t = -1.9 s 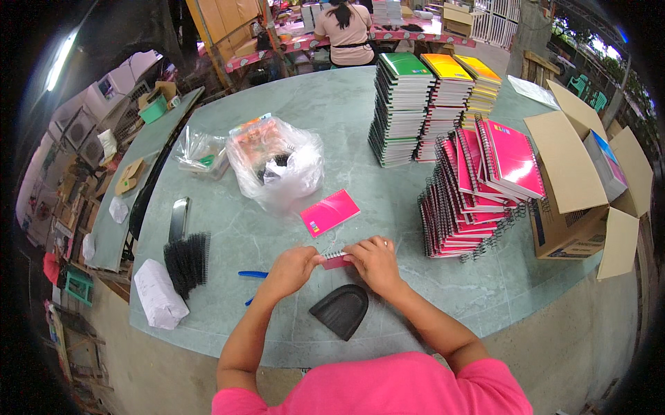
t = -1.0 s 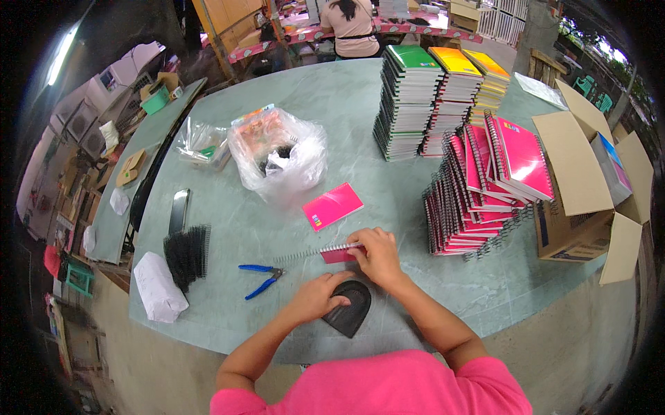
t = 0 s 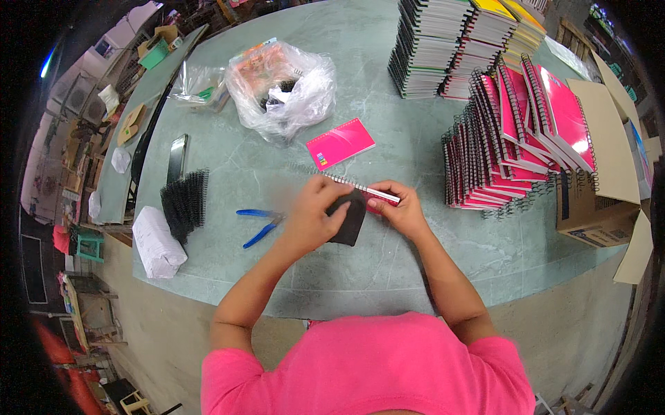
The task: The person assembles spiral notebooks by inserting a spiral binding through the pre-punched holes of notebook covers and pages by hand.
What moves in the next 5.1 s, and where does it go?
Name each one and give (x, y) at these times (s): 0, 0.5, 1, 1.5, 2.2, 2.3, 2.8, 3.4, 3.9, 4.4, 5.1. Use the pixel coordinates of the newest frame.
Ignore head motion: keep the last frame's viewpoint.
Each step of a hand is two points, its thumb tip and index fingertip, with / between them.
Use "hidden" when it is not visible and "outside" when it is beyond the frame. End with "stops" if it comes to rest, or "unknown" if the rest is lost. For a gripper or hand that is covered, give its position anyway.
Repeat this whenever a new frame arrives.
pink notebook: (372, 197) (359, 197) (360, 199) (372, 202) (380, 210) (371, 205) (557, 92) (541, 96) (547, 94) stops
pink notebook: (340, 143) (340, 143) (340, 143) (340, 143) (340, 143) (340, 143) (340, 143) (344, 141) (344, 136) (362, 161) (361, 199)
black rubber pad: (348, 218) (354, 237) (348, 264) stops
black spiral coil: (335, 177) (347, 190) (349, 191) (372, 195) (377, 206) (363, 200) (525, 87) (515, 82) (522, 87) stops
left hand: (342, 200)/(344, 185) (358, 220)/(365, 206) (364, 215)/(360, 200) (365, 209)/(361, 190) (381, 214)/(383, 201) (379, 213)/(379, 193) (341, 179)/(334, 169) (331, 166)/(325, 149) (338, 163)/(337, 154) (358, 194)/(357, 178) (356, 208)/(352, 200)
right hand: (370, 201)/(367, 191) (369, 204)/(359, 191) (367, 202)/(360, 190) (384, 196)/(380, 189) (380, 210)/(377, 203) (380, 211)/(375, 200) (556, 143)/(550, 116) (556, 91)/(544, 75) (580, 250)/(588, 198) (391, 171)/(375, 169) (355, 203)/(352, 188)

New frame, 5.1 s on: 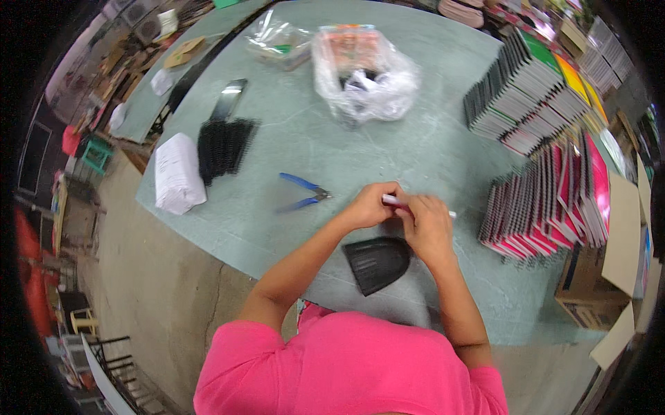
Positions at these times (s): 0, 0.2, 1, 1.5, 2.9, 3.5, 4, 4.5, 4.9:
pink notebook: (407, 206) (405, 210) (409, 206) (408, 200) (406, 200) (429, 206) (432, 204) (423, 197) (421, 196)
black rubber pad: (377, 264) (377, 264) (377, 264) (377, 264) (377, 264) (377, 264) (377, 264) (387, 177) (393, 203)
black spiral coil: hidden hidden (265, 149) (251, 139) (377, 189) (383, 187) (393, 187) (401, 181) (385, 163)
left hand: (398, 213)/(396, 204) (308, 166)/(307, 155) (260, 160)/(252, 157) (254, 155)/(243, 139) (381, 195)/(378, 188) (376, 196)/(374, 185) (385, 194)/(383, 180) (391, 184)/(390, 158) (390, 186)/(398, 169)
right hand: (407, 208)/(409, 193) (404, 210)/(402, 204) (414, 205)/(411, 200) (409, 197)/(407, 189) (408, 199)/(401, 189) (398, 191)/(399, 183) (400, 192)/(404, 184) (429, 201)/(428, 192) (425, 201)/(424, 191)

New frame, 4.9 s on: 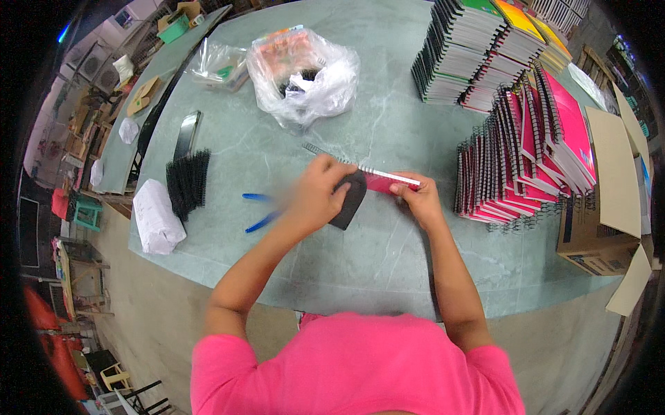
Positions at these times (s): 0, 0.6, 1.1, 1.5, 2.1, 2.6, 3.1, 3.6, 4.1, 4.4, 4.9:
pink notebook: (384, 183) (391, 190) (401, 193) (387, 195) (349, 182) (345, 180) (383, 195) (608, 65) (567, 117) stops
black rubber pad: (348, 199) (361, 171) (373, 177) (350, 249) stops
black spiral coil: (338, 160) (355, 168) (370, 175) (382, 181) (349, 171) (345, 170) (382, 180) (614, 105) (572, 128) (572, 128) hidden
left hand: (344, 182)/(348, 164) (355, 164)/(356, 142) (368, 159)/(364, 141) (383, 192)/(388, 178) (401, 202)/(405, 189) (394, 202)/(396, 191) (360, 197)/(364, 173) (611, 134)/(634, 110) (485, 80)/(483, 88) (396, 247)/(403, 218) (366, 228)/(370, 193)
right hand: (390, 187)/(388, 177) (384, 192)/(380, 181) (384, 193)/(377, 183) (384, 191)/(378, 180) (386, 197)/(381, 196) (383, 196)/(380, 198) (403, 199)/(397, 189) (398, 218)/(391, 203) (602, 212)/(584, 192) (517, 206)/(512, 198) (518, 210)/(516, 203)

